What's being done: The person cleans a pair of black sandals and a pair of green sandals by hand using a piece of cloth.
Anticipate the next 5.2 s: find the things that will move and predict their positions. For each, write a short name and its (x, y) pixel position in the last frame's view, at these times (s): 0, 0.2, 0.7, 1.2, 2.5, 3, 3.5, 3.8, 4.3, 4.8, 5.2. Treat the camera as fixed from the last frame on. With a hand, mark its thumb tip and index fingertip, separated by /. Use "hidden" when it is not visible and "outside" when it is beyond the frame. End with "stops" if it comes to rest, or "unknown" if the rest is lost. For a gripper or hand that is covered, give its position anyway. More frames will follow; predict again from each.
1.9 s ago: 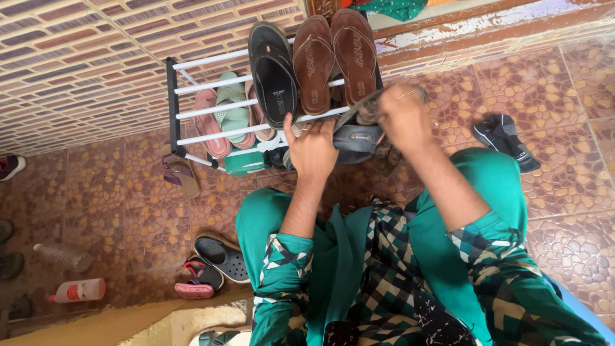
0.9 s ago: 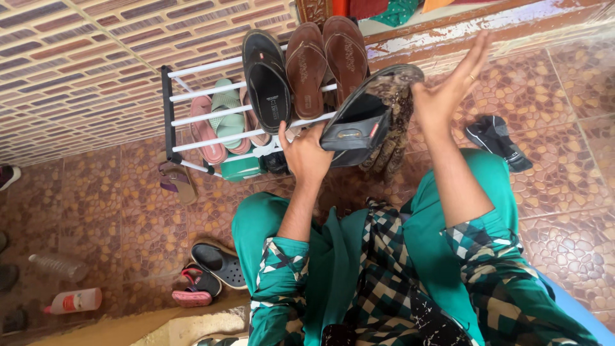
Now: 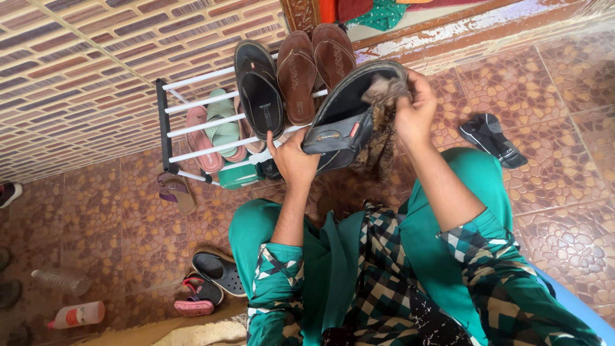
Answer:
black thong sandal with red tag: (350, 115) (354, 116) (363, 116) (326, 104) (337, 109) (277, 113) (260, 116) (271, 112) (288, 114) (267, 122) (262, 125)
brown patterned cloth: (382, 120) (388, 120) (387, 127) (384, 146) (332, 120) (324, 158) (336, 172) (330, 174) (342, 192) (350, 181) (347, 179)
left hand: (322, 137)/(312, 127) (324, 137)/(313, 129) (328, 137)/(320, 131) (318, 130)/(312, 124) (308, 140)/(334, 124) (252, 140)/(279, 115) (237, 146)/(258, 114) (258, 143)/(278, 120) (273, 144)/(293, 121) (244, 147)/(272, 116) (257, 159)/(273, 126)
right hand: (401, 95)/(398, 73) (407, 87)/(404, 79) (400, 88)/(407, 68) (408, 118)/(401, 112) (338, 173)/(336, 152) (321, 193)/(322, 167) (342, 158)/(353, 139) (333, 155)/(320, 146) (332, 147)/(328, 139) (359, 157)/(350, 157) (350, 159)/(337, 156)

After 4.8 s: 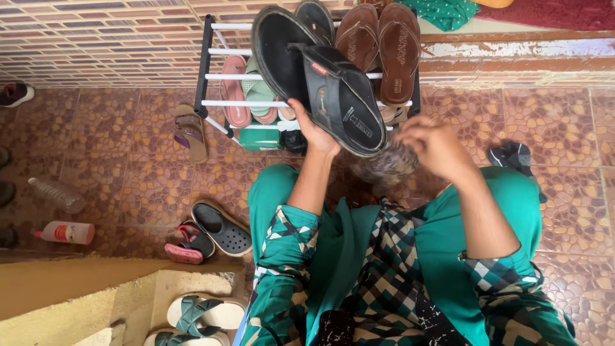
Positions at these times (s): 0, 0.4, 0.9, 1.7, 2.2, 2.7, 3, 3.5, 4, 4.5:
black thong sandal with red tag: (319, 83) (312, 85) (330, 89) (374, 98) (327, 89) (376, 93) (379, 91) (387, 102) (357, 104) (383, 117)
brown patterned cloth: (386, 163) (384, 161) (367, 174) (366, 172) (355, 177) (379, 181) (370, 181) (408, 156) (416, 151) (391, 178)
left hand: (290, 101)/(326, 78) (298, 118)/(321, 90) (315, 110)/(339, 91) (364, 106)/(356, 85) (308, 84)/(342, 77) (356, 111)/(372, 103) (358, 111)/(368, 99) (362, 119)/(376, 103) (333, 115)/(358, 106) (332, 94)/(312, 78)
right hand: (403, 142)/(394, 139) (392, 141)/(380, 135) (383, 148)/(376, 143) (386, 134)/(373, 125) (369, 169)/(354, 160) (393, 117)/(383, 109) (379, 139)/(368, 128) (430, 86)/(427, 78) (429, 112)/(427, 102) (409, 120)/(412, 109)

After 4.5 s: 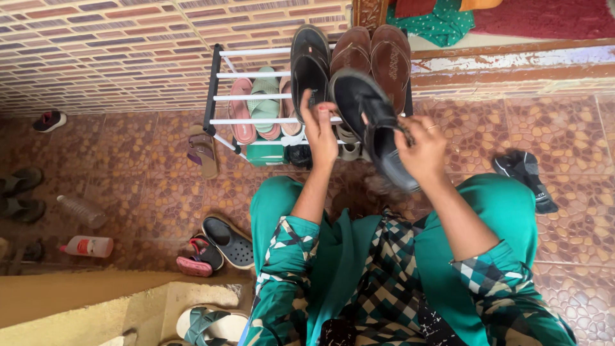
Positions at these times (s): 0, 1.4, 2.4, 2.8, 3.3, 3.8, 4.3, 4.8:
black thong sandal with red tag: (375, 127) (336, 122) (356, 132) (361, 128) (350, 122) (351, 119) (365, 133) (354, 130)
brown patterned cloth: (384, 185) (387, 146) (380, 131) (383, 121) (375, 128) (368, 125) (386, 140) (405, 154)
left hand: (326, 107)/(309, 93) (314, 109)/(309, 89) (361, 134)/(333, 95) (354, 121)/(330, 94) (364, 133)/(336, 112) (351, 125)/(333, 106) (355, 124)/(340, 100) (356, 118)/(333, 98)
right hand: (399, 129)/(402, 118) (392, 131)/(384, 126) (375, 133)/(373, 123) (385, 129)/(383, 117) (376, 136)/(376, 127) (375, 145)/(368, 128) (393, 135)/(384, 130) (409, 115)/(415, 108)

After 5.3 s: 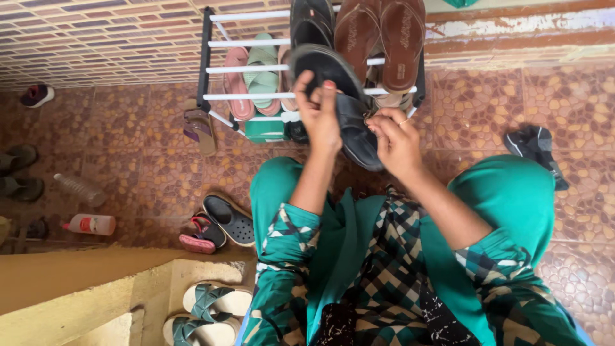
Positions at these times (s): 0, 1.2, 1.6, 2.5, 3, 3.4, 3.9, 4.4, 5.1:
black thong sandal with red tag: (340, 106) (305, 105) (270, 101) (306, 107) (310, 104) (308, 106) (310, 107) (303, 95) (307, 93)
brown patterned cloth: (370, 115) (376, 164) (391, 171) (399, 172) (356, 165) hidden hidden hidden hidden
left hand: (329, 85)/(310, 74) (270, 86)/(255, 84) (241, 97)/(222, 118) (324, 100)/(287, 122) (317, 111)/(308, 109) (296, 67)/(291, 63) (321, 20)/(315, 19) (317, 21)/(316, 20) (327, 36)/(320, 26)
right hand: (376, 126)/(369, 122) (385, 125)/(391, 124) (383, 126)/(393, 123) (383, 131)/(394, 122) (328, 119)/(336, 78) (322, 110)/(319, 78) (329, 99)/(324, 74) (317, 79)/(308, 54) (324, 141)/(307, 122)

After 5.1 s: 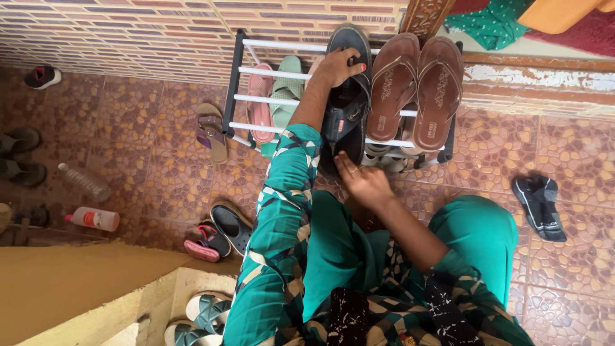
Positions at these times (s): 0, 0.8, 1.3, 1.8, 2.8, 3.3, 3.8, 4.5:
black thong sandal with red tag: (343, 130) (332, 85) (289, 83) (308, 79) (317, 84) stops
brown patterned cloth: hidden (370, 149) (351, 130) (360, 157) (311, 137) (315, 191) (329, 210) (323, 197)
green cross-strap sandal with cream sole: (211, 309) (211, 309) (211, 309) (211, 309) (211, 309) (211, 309) (226, 326) (225, 301)
left hand: (363, 68)/(357, 55) (309, 127)/(276, 107) (291, 112)/(276, 107) (299, 109)/(285, 100) (317, 145)/(305, 131) (224, 223)/(211, 228) (207, 316)/(224, 316) (230, 276)/(233, 277)
right hand: (353, 176)/(339, 156) (335, 31)/(357, 49) (348, 47)/(345, 57) (389, 127)/(386, 130) (316, 134)/(316, 129) (299, 144)/(297, 143) (320, 162)/(324, 158) (306, 162)/(309, 152)

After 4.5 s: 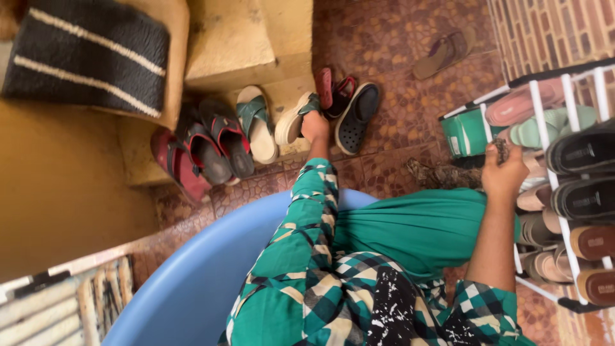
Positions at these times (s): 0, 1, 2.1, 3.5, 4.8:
brown patterned cloth: (452, 175) (591, 266) outside outside outside
green cross-strap sandal with cream sole: (297, 118) outside outside outside outside
left hand: (320, 113)/(319, 115) outside outside outside outside
right hand: (493, 145)/(504, 144) outside outside outside outside

